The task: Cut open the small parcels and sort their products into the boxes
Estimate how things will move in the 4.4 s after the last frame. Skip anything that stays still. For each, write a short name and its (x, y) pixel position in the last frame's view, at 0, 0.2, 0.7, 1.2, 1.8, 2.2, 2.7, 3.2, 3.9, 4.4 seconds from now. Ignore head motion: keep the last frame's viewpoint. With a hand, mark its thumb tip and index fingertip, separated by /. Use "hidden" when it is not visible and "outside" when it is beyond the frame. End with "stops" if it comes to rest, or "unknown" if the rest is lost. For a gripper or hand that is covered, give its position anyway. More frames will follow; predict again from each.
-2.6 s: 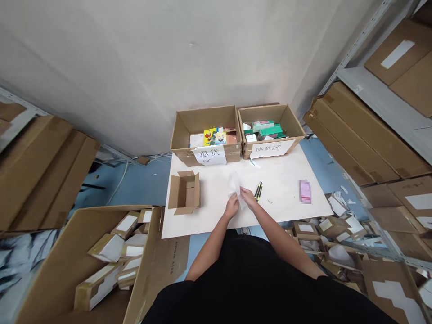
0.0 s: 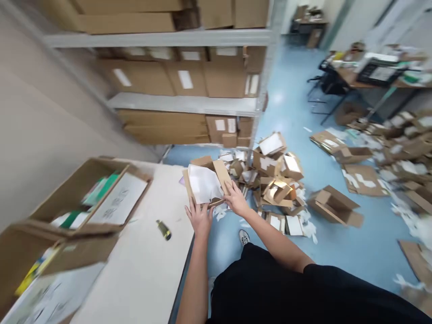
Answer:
open empty cardboard box: (207, 184) (249, 165) (289, 167) (295, 166) (295, 166) (295, 166) (295, 166) (295, 166) (295, 166) hidden
white translucent wrapping bag: (204, 184) (246, 165) (288, 165) (291, 165) (291, 165) (291, 165) (291, 165) (291, 165) (291, 165) hidden
left hand: (212, 207)/(210, 204) (252, 184)/(251, 181) (270, 176)/(275, 168) (205, 197)/(204, 186) (140, 239)/(132, 232) (175, 196)/(170, 191) (193, 187)/(186, 187) (195, 184)/(189, 183) (168, 202)/(160, 200) (137, 280)/(116, 290)
right hand: (225, 202)/(222, 201) (265, 186)/(262, 183) (292, 175)/(291, 168) (219, 177)/(214, 168) (159, 218)/(147, 211) (186, 176)/(183, 167) (191, 177)/(191, 171) (192, 177)/(191, 171) (176, 178)/(171, 172) (139, 245)/(125, 242)

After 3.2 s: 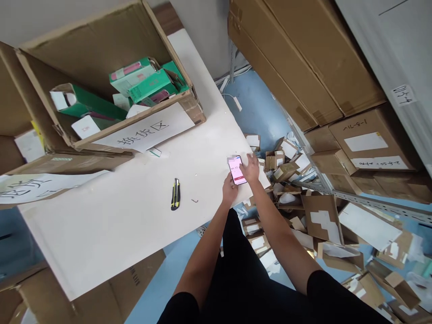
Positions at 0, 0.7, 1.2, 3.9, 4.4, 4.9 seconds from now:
small taped cardboard parcel with white label: hidden hidden outside (88, 321) outside outside
left hand: (237, 183)/(232, 172) (195, 192)/(188, 179) (102, 289)/(72, 287) (100, 314)/(109, 312) outside outside
right hand: (241, 165)/(247, 155) (228, 175)/(230, 159) (124, 257)/(109, 240) unknown

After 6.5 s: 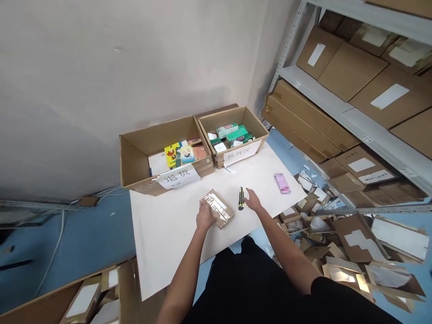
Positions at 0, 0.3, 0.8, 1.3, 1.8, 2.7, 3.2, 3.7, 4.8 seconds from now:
black and yellow utility knife: (241, 199) (241, 199) (229, 187) (215, 200) (236, 216) (248, 201) (236, 197) (237, 201) hidden
right hand: (245, 198)/(246, 189) (242, 198)/(246, 196) (231, 193)/(229, 187) (218, 207)/(213, 199) (241, 225)/(233, 216) (249, 205)/(246, 196) (238, 200)/(235, 194) (242, 208)/(237, 201) unknown

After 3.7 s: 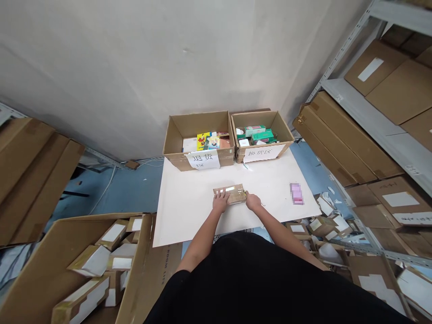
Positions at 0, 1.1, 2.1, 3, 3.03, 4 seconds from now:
small taped cardboard parcel with white label: (229, 194) (229, 195) (220, 195) (220, 195) (220, 194) (225, 196)
black and yellow utility knife: (246, 193) hidden (241, 180) (238, 193) (238, 193) (249, 196)
left hand: (229, 202)/(231, 192) (220, 201)/(219, 192) (219, 205)/(219, 195) (222, 201)/(219, 191) (222, 201)/(219, 192) (222, 198)/(219, 193)

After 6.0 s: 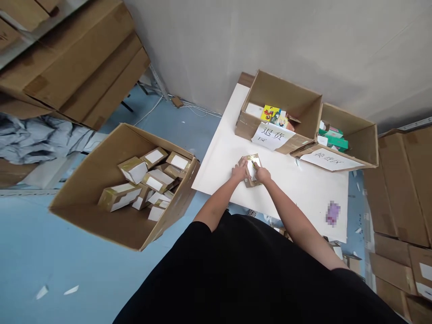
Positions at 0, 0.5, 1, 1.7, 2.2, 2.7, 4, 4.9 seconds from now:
small taped cardboard parcel with white label: (252, 170) (255, 172) (263, 172) (265, 172) (265, 172) (265, 173) (268, 173) (269, 174)
black and yellow utility knife: (256, 167) (261, 187) (289, 188) (282, 181) (282, 188) (278, 182) (288, 182) (292, 198)
left hand: (251, 177)/(248, 160) (250, 177)/(248, 161) (264, 178)/(257, 167) (264, 178)/(266, 168) (264, 179)/(266, 168) (253, 176)/(256, 165) (266, 181)/(267, 172) (267, 178)/(268, 170)
right hand: (254, 174)/(255, 162) (263, 196)/(258, 185) (288, 191)/(291, 183) (282, 184)/(283, 178) (283, 191)/(283, 185) (270, 178)/(283, 179) (290, 185)/(290, 177) (293, 198)/(293, 197)

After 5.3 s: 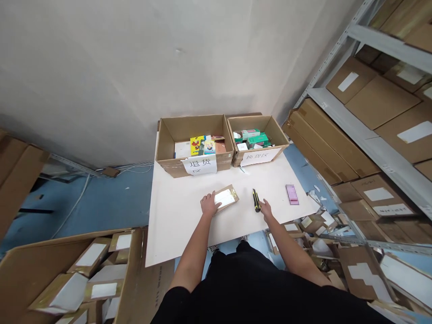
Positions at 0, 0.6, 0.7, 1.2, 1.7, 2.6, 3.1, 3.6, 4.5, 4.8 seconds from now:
small taped cardboard parcel with white label: (225, 197) (224, 205) (224, 205) (227, 204) (229, 205) (233, 205) (235, 209) (233, 210) (226, 205) (224, 205)
left hand: (219, 203)/(214, 192) (224, 210)/(213, 206) (225, 208)/(214, 202) (220, 207)/(221, 213) (222, 209)/(222, 211) (223, 208)/(223, 210) (226, 212)/(226, 214) (224, 212)/(223, 214) (216, 207)/(217, 209) (211, 208)/(206, 199)
right hand: (260, 202)/(261, 200) (237, 219)/(227, 205) (237, 218)/(228, 204) (227, 207)/(231, 198) (235, 212)/(236, 194) (244, 209)/(242, 196) (232, 202)/(237, 189) (239, 200)/(239, 195) (229, 205)/(236, 191) unknown

